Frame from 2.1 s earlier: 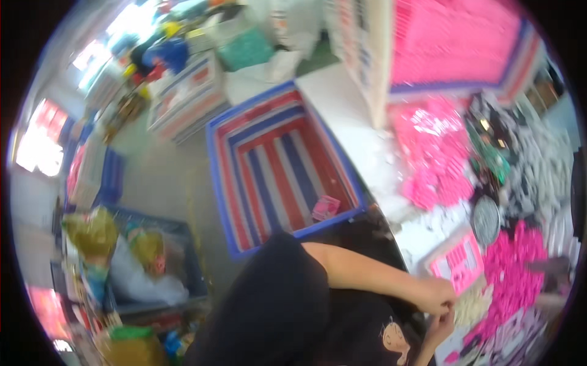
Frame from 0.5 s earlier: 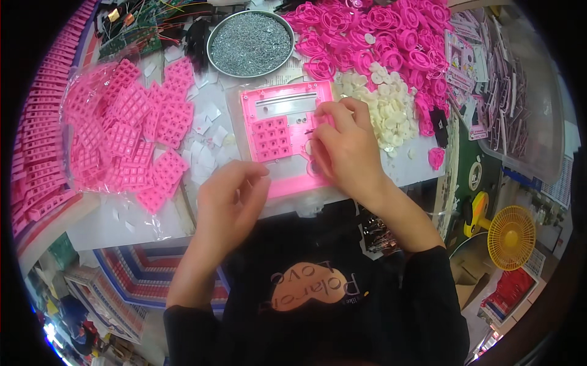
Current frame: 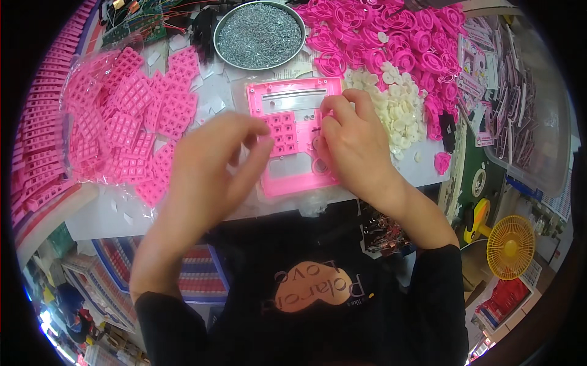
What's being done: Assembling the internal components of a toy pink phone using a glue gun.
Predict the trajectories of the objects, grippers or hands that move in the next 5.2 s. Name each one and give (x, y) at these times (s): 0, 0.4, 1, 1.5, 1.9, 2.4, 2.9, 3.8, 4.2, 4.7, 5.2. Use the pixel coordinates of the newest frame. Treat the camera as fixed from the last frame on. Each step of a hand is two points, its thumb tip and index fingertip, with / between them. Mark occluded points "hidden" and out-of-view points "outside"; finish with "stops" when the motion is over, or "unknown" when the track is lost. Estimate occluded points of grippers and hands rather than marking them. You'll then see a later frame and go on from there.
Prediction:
gray electric screwdriver: hidden hidden hidden (540, 118) (523, 247) (460, 168) (412, 175) outside stops
square brown circuit board with wires: hidden hidden hidden hidden hidden hidden hidden outside (120, 10) (101, 13) hidden
long green circuit board: (133, 29) (133, 29) (133, 29) (133, 29) (133, 29) (133, 29) (133, 29) (133, 29) outside (155, 7) (141, 4)
left hand: (264, 139)/(263, 130) (261, 30)/(249, 25) (257, 25)/(246, 24) (265, 39)/(249, 39) (315, 172)/(319, 166) (312, 170)/(311, 150) (311, 167)/(314, 157) outside unknown

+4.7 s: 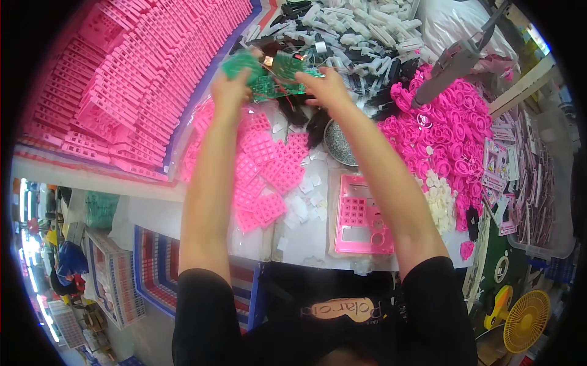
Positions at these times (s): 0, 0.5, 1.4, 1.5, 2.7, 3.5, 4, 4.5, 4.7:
square brown circuit board with wires: (241, 66) (239, 36) (309, 188) (310, 188) (317, 205) (363, 258) (375, 287) (361, 216) (357, 212)
long green circuit board: (281, 86) (284, 85) (293, 89) stops
small white backing paper square: hidden hidden hidden hidden hidden (340, 294) (344, 304) (352, 249) (352, 248)
left hand: (247, 71)/(244, 74) (240, 51)/(241, 55) (298, 186)/(307, 173) (297, 187)/(306, 174) (299, 202)/(321, 190) (359, 260)/(369, 244) (356, 299)/(363, 288) (343, 287)/(346, 249) (332, 259)/(337, 237)
right hand: (298, 77)/(314, 69) (316, 80)/(305, 87) (373, 220)/(371, 205) (374, 221)/(372, 209) (358, 231)/(347, 230) (384, 270)/(381, 255) (371, 306)/(359, 271) (360, 215)/(358, 200) (358, 210)/(358, 193)

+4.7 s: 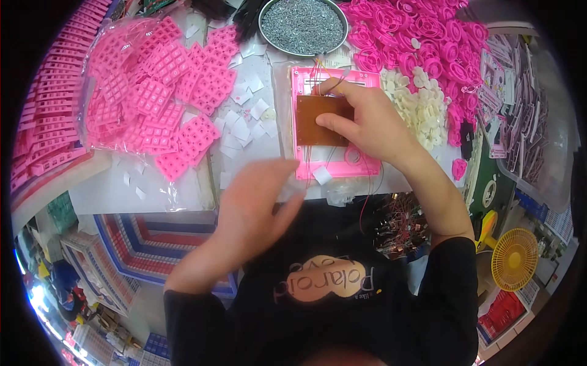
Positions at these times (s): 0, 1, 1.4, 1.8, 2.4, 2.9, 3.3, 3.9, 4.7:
gray electric screwdriver: outside outside outside (508, 36) (526, 112) (487, 24) (474, 64) (453, 78) (502, 131)
left hand: (297, 194)/(298, 163) (302, 53)/(298, 43) (290, 19)/(280, 15) (326, 101)/(337, 89) (341, 133)/(347, 111) (291, 26)/(286, 18) (303, 13)/(293, 13) (324, 147)/(322, 143) (328, 141)/(328, 134)
right hand: (324, 117)/(321, 94) (324, 155)/(321, 113) (471, 84)/(516, 68) (480, 42)/outside (402, 124)/(419, 36) (419, 35)/outside (375, 77)/(377, 30) (349, 88)/(359, 58) (392, 140)/(393, 72)

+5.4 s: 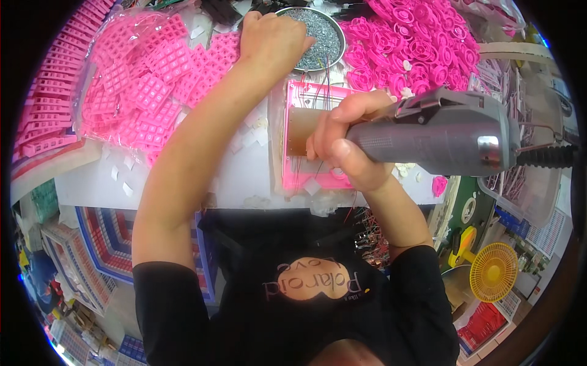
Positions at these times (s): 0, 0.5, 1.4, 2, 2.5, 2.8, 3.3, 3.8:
gray electric screwdriver: (431, 139) (414, 163) (414, 85) (424, 64) hidden hidden hidden (381, 50)
small white backing paper square: (312, 187) (312, 187) (312, 187) (312, 187) (305, 171) (302, 165) (308, 169) (302, 162)
left hand: (310, 40)/(291, 41) (296, 128)/(289, 125) (284, 174)/(270, 169) (272, 188)/(267, 171) (292, 160)/(290, 156) (293, 169)/(294, 167) (297, 174)/(296, 169) (286, 170)/(285, 168)
right hand: (327, 145)/(336, 107) (307, 160)/(322, 138) (302, 104)/(305, 74) (305, 88)/(315, 49) (321, 164)/(318, 146) (309, 166)/(307, 161) (312, 167)/(310, 160) (313, 167)/(309, 152)

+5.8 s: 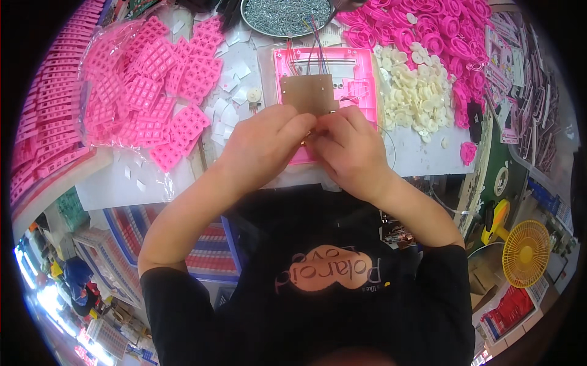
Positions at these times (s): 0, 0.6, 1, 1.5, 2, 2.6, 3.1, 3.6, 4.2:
small white backing paper square: hidden (285, 87) (207, 36) stops
left hand: (298, 135)/(310, 121) (278, 101)/(278, 81) (252, 127)/(246, 121) (290, 86)/(297, 84) (313, 144)/(316, 132) (339, 162)/(347, 154) (329, 169)/(356, 157) (331, 166)/(357, 154) (294, 46)/(293, 39)
right hand: (319, 148)/(315, 140) (326, 164)/(316, 149) (321, 156)/(311, 134) (322, 170)/(304, 140) (345, 147)/(342, 126) (365, 164)/(368, 160) (370, 162)/(369, 153) (323, 64)/(331, 59) (330, 58)/(333, 58)

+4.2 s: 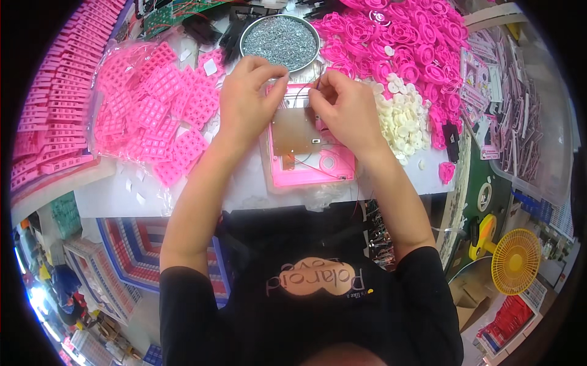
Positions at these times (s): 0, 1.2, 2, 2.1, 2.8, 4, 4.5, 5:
left hand: (284, 82)/(283, 74) (312, 100)/(310, 93) (306, 107)/(305, 105) (308, 108)/(306, 106) (315, 124)/(315, 118) (320, 99)/(315, 96) (314, 100)/(314, 95) (278, 75)/(268, 73)
right hand: (314, 92)/(317, 92) (330, 123)/(329, 111) (330, 145)/(331, 142) (330, 145)/(331, 142) (329, 140)/(327, 133) (332, 126)/(329, 119) (332, 132)/(328, 125) (330, 128)/(320, 112)

